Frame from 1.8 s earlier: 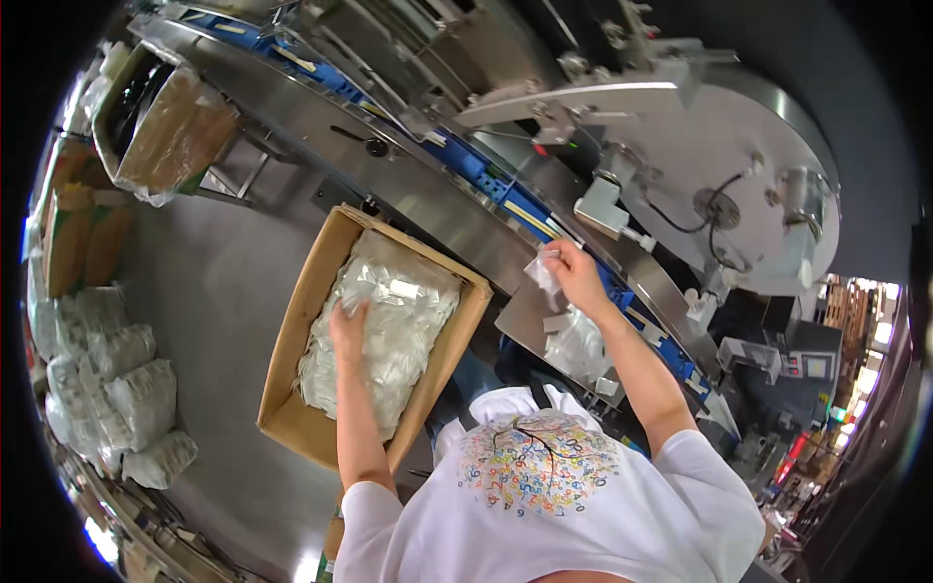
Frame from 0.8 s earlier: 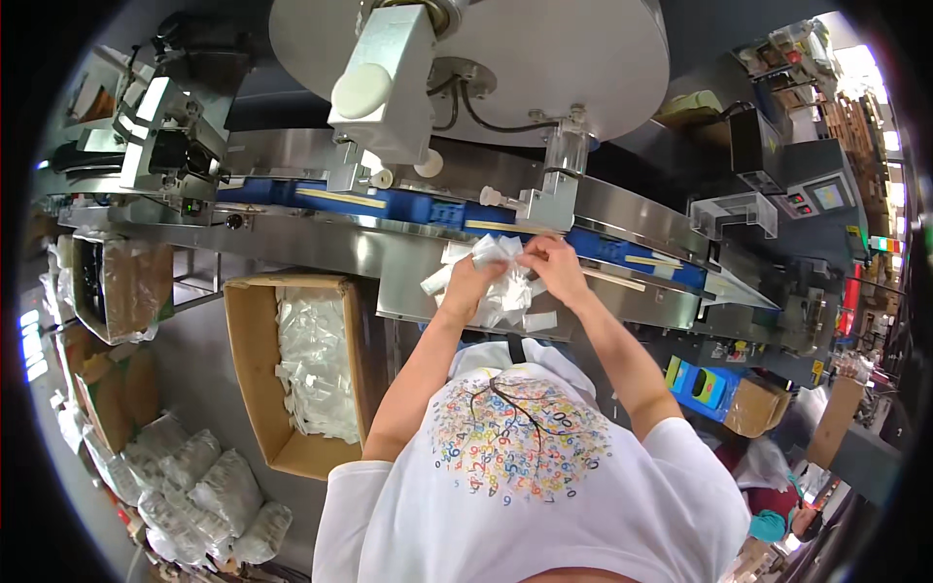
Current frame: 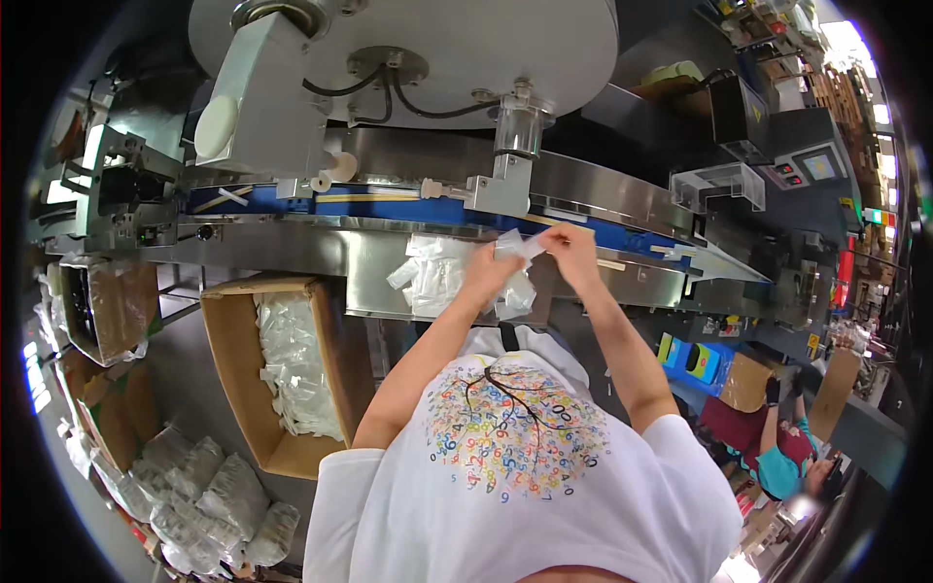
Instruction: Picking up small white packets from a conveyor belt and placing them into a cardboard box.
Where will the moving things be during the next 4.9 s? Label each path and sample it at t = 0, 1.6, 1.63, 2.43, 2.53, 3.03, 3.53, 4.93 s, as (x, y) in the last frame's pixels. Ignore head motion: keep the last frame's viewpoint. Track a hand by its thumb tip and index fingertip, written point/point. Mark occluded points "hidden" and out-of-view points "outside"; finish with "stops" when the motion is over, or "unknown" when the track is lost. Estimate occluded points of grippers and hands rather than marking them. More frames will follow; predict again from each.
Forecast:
bunch of white packets: (509, 245) (477, 228) (475, 228) (446, 240) (434, 244) (391, 250) (367, 255) hidden
small white packet: hidden hidden hidden (483, 228) (477, 204) hidden hidden hidden
small white packet: hidden hidden hidden hidden hidden (440, 199) (406, 197) hidden
left hand: (524, 264)/(517, 253) (497, 236)/(500, 227) (496, 237)/(500, 227) (468, 250)/(461, 237) (456, 252)/(451, 241) (409, 251)/(409, 240) (377, 257)/(371, 247) (336, 309)/(319, 313)
right hand: (551, 241)/(550, 237) (547, 252)/(552, 248) (562, 244)/(568, 240) (487, 222)/(491, 217) (484, 203)/(489, 198) (449, 207)/(461, 199) (415, 200)/(425, 189) (365, 203)/(370, 189)

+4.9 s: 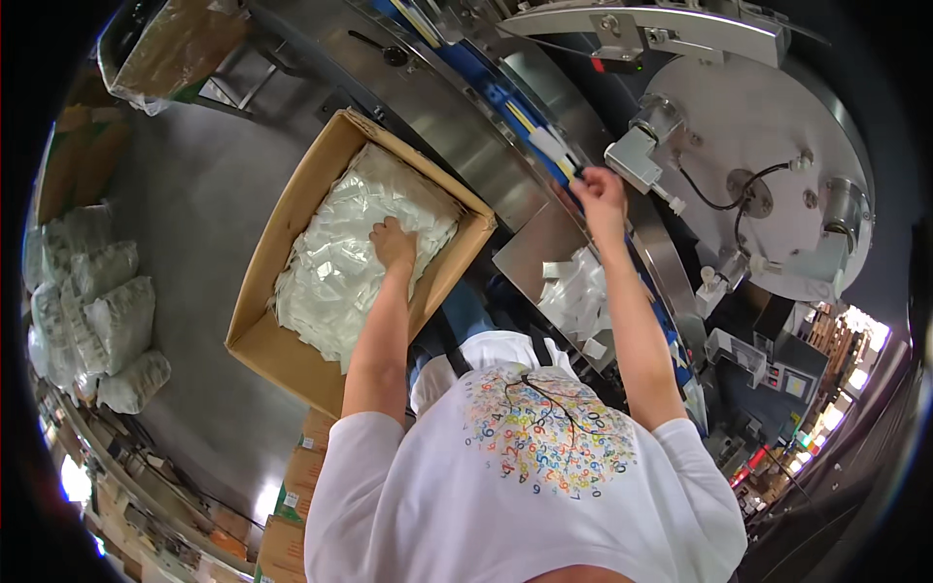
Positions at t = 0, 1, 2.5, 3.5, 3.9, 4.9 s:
bunch of white packets: hidden (425, 244) (541, 251) (518, 238) (492, 234) hidden
left hand: (416, 234)/(393, 223) (435, 230)/(430, 215) (550, 249)/(546, 239) (513, 215)/(523, 206) (477, 216)/(482, 196) (360, 268)/(344, 270)
right hand: (571, 191)/(580, 184) (483, 236)/(482, 228) (605, 229)/(610, 226) (558, 204)/(566, 201) (546, 165)/(558, 159) (544, 127)/(561, 110)

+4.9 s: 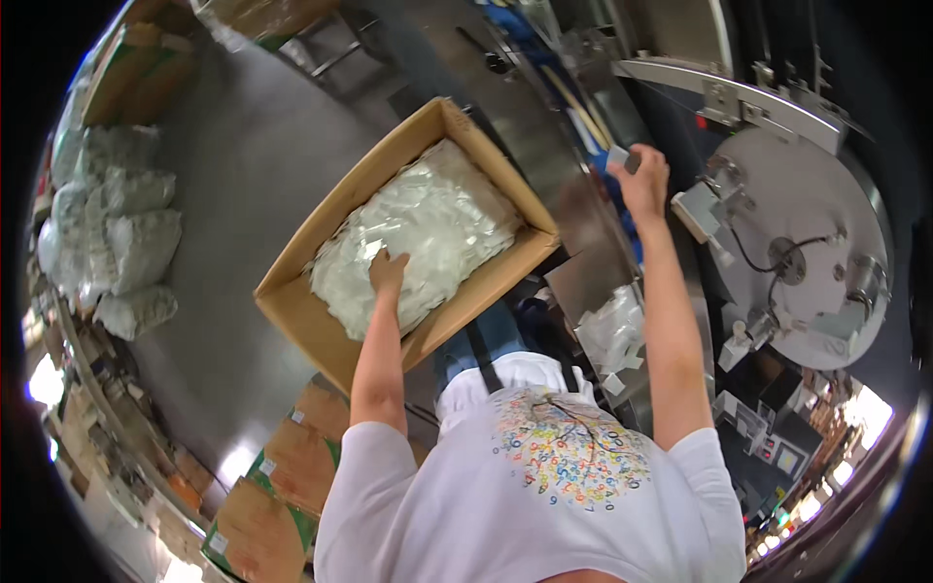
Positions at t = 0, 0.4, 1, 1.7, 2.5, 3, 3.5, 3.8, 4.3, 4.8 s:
bunch of white packets: (379, 251) (400, 250) (414, 251) (629, 301) (626, 320) (643, 347) (644, 371) (622, 377) hidden hidden
small white packet: hidden hidden hidden hidden (671, 392) (689, 428) hidden hidden hidden hidden
small white packet: hidden hidden hidden hidden hidden hidden hidden (659, 367) (662, 328) hidden
left hand: (407, 256)/(390, 255) (400, 246)/(397, 237) (423, 246)/(420, 236) (632, 311)/(629, 305) (628, 329)/(626, 323) (646, 358)/(642, 347) (655, 380)/(651, 376) (639, 384)/(633, 379) (644, 320)/(645, 311) (656, 358)/(657, 351)
right hand: (616, 165)/(634, 152) (436, 244)/(450, 215) (648, 236)/(655, 233) (654, 327)/(656, 323) (670, 407)/(672, 407) (685, 433)/(690, 430) (677, 396)/(683, 395) (668, 370)/(671, 366) (667, 341)/(669, 341) (669, 378)/(669, 387)

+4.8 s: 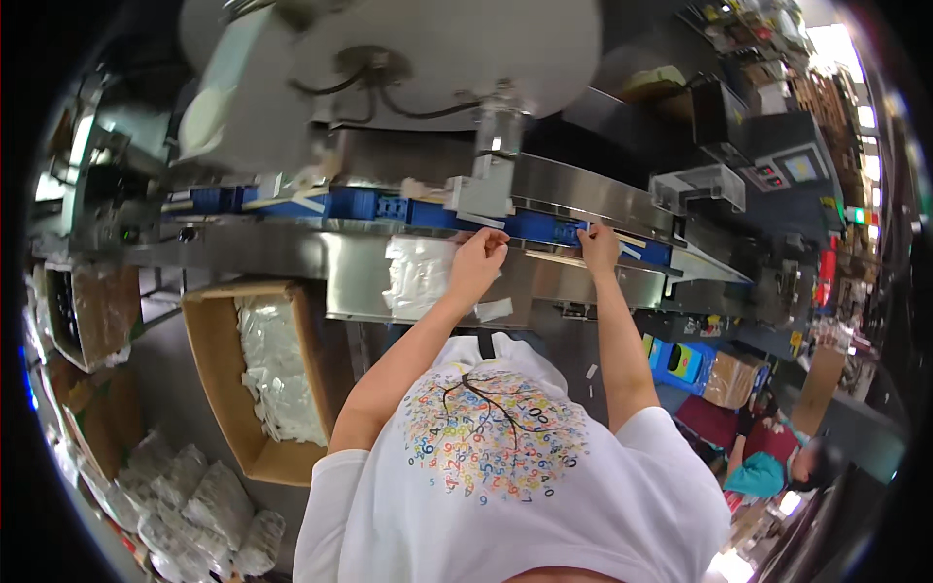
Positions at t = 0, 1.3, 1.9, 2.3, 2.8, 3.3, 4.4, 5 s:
bunch of white packets: (420, 270) (437, 271) (438, 271) (448, 261) (503, 257) (631, 241) (603, 258) hidden
small white packet: (493, 309) (493, 309) (503, 305) (546, 274) (663, 235) hidden hidden hidden
left hand: (503, 248)/(502, 240) (448, 286)/(441, 245) (428, 270)/(420, 254) (442, 259)/(436, 247) (486, 258)/(479, 244) (620, 247)/(616, 241) (600, 263)/(593, 257) (505, 242)/(496, 228)
right hand: (580, 229)/(592, 234) (541, 262)/(544, 256) (527, 302)/(529, 294) (560, 270)/(561, 268) (663, 240)/(666, 235) (656, 270)/(660, 267) (610, 266)/(614, 258) (560, 243)/(567, 229)

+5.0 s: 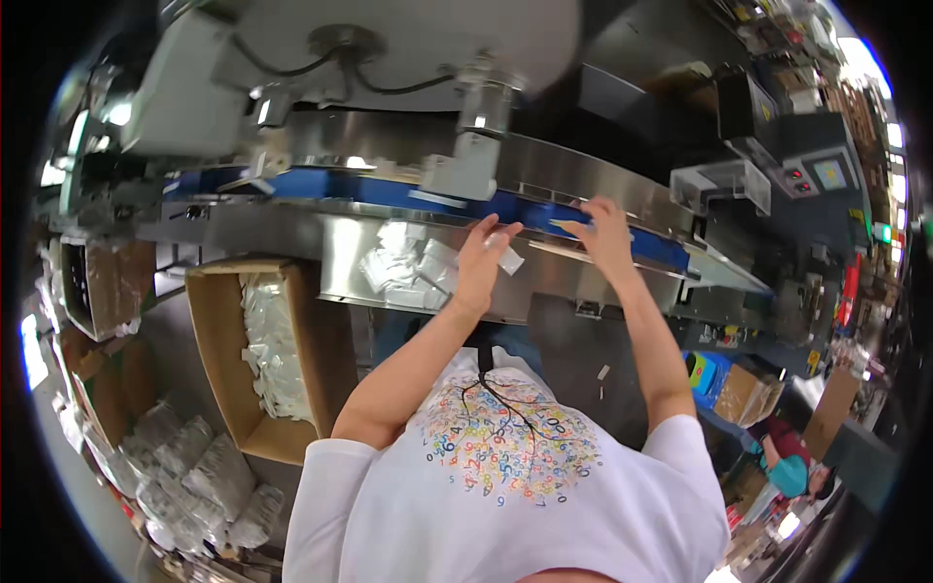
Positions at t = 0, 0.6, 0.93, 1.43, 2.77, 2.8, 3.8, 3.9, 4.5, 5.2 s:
bunch of white packets: hidden hidden (300, 353) (303, 375) (468, 259) (476, 259) (523, 233) (517, 234) (489, 230) (409, 227)
small white packet: hidden (465, 256) (552, 221) (500, 220) hidden hidden hidden hidden hidden hidden
small white packet: hidden hidden hidden hidden hidden hidden (568, 237) (592, 223) hidden hidden
left hand: (505, 229)/(498, 214) (275, 340)/(268, 361) (301, 345)/(298, 378) (313, 375)/(307, 380) (462, 263)/(461, 251) (472, 261)/(470, 249) (529, 238)/(524, 231) (519, 238)/(514, 231) (491, 241)/(489, 232) (415, 236)/(416, 232)
right hand: (566, 233)/(575, 219) (480, 257)/(486, 249) (564, 224)/(567, 225) (511, 228)/(514, 226) (510, 263)/(511, 259) (535, 257)/(535, 254) (589, 230)/(590, 228) (609, 227)/(615, 225) (555, 217)/(563, 210) (465, 197)/(471, 197)

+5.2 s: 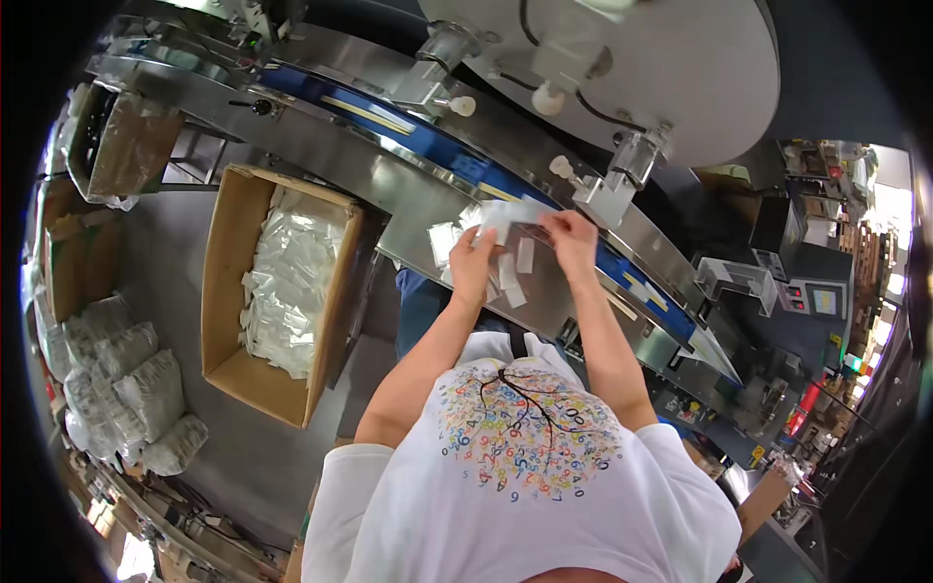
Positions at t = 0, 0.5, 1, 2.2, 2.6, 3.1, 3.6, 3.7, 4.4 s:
bunch of white packets: (493, 222) (477, 214) (540, 252) (398, 231) hidden hidden hidden hidden hidden
bunch of white packets: hidden hidden hidden hidden hidden (305, 223) (272, 235) (270, 241) (455, 230)
small white packet: (528, 213) (511, 202) (692, 335) hidden hidden hidden hidden hidden hidden
small white packet: hidden hidden hidden hidden hidden hidden (437, 168) (450, 138) hidden
left hand: (499, 232)/(494, 228) (474, 214)/(481, 215) (542, 247)/(537, 245) (383, 199)/(386, 178) (308, 210)/(289, 205) (331, 217)/(312, 219) (273, 240)/(270, 238) (267, 248)/(263, 242) (446, 234)/(442, 215)
right hand: (550, 216)/(552, 218) (522, 221)/(531, 223) (697, 341)/(698, 342) (430, 187)/(440, 181) (478, 156)/(486, 150) (459, 182)/(477, 178) (439, 175)/(450, 165) (453, 152)/(462, 145) (546, 202)/(556, 190)

